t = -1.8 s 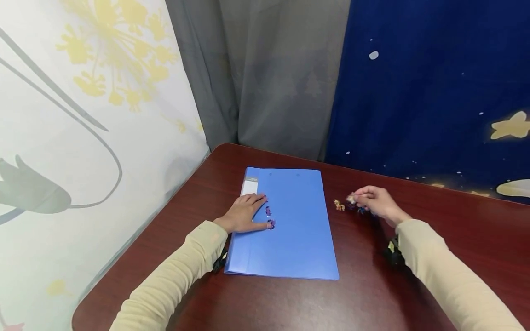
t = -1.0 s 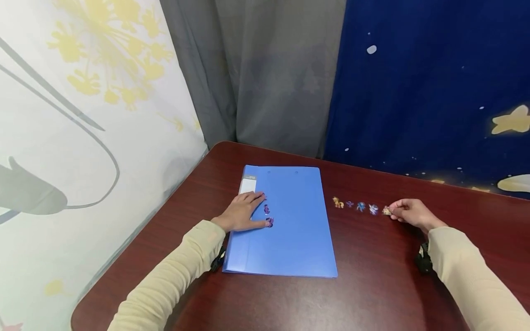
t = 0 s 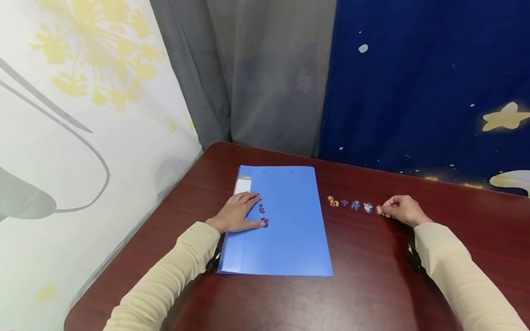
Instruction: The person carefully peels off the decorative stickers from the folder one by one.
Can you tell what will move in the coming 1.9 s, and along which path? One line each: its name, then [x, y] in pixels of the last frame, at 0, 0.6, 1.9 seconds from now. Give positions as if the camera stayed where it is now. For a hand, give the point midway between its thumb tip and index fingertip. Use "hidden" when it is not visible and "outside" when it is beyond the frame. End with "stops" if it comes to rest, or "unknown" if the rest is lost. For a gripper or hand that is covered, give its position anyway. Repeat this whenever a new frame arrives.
right hand: [380, 211] [378, 211] [352, 192]

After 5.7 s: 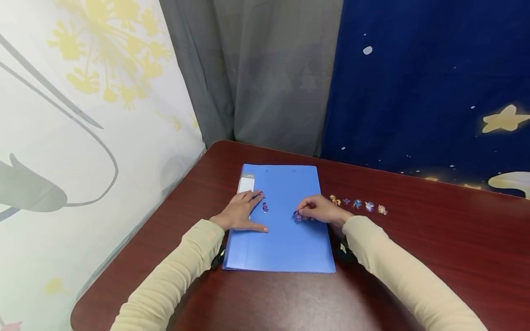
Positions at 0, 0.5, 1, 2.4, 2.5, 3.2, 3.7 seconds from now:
wide purple pony sticker: [297, 216] [334, 211] [366, 207] [395, 212] [395, 212] [395, 212] hidden
right hand: [294, 213] [332, 208] [366, 204] [394, 211] [394, 212] [394, 215] [386, 207]

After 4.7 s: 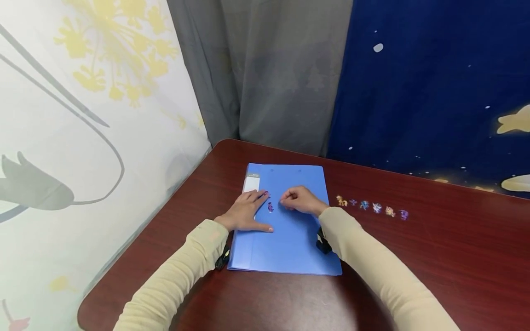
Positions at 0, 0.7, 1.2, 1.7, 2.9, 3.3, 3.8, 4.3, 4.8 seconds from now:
slim purple pony sticker: [271, 207] [270, 207] [270, 207] [270, 206] [309, 209] [339, 214] [345, 216] [345, 215] hidden
right hand: [276, 203] [265, 204] [266, 205] [265, 206] [304, 204] [336, 209] [343, 213] [342, 212] unknown

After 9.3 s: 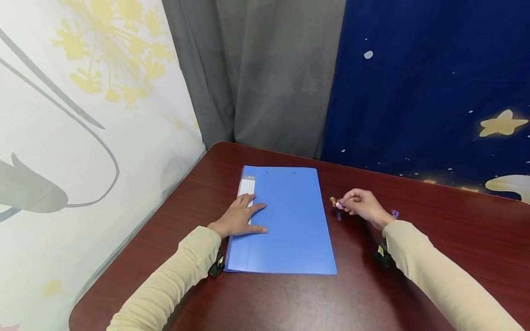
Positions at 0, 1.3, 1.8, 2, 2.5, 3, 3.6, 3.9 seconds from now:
pink pony sticker: [339, 204] [350, 217] stops
right hand: [337, 202] [348, 213] [349, 221] [345, 219] [302, 227] [287, 242] [287, 242] unknown

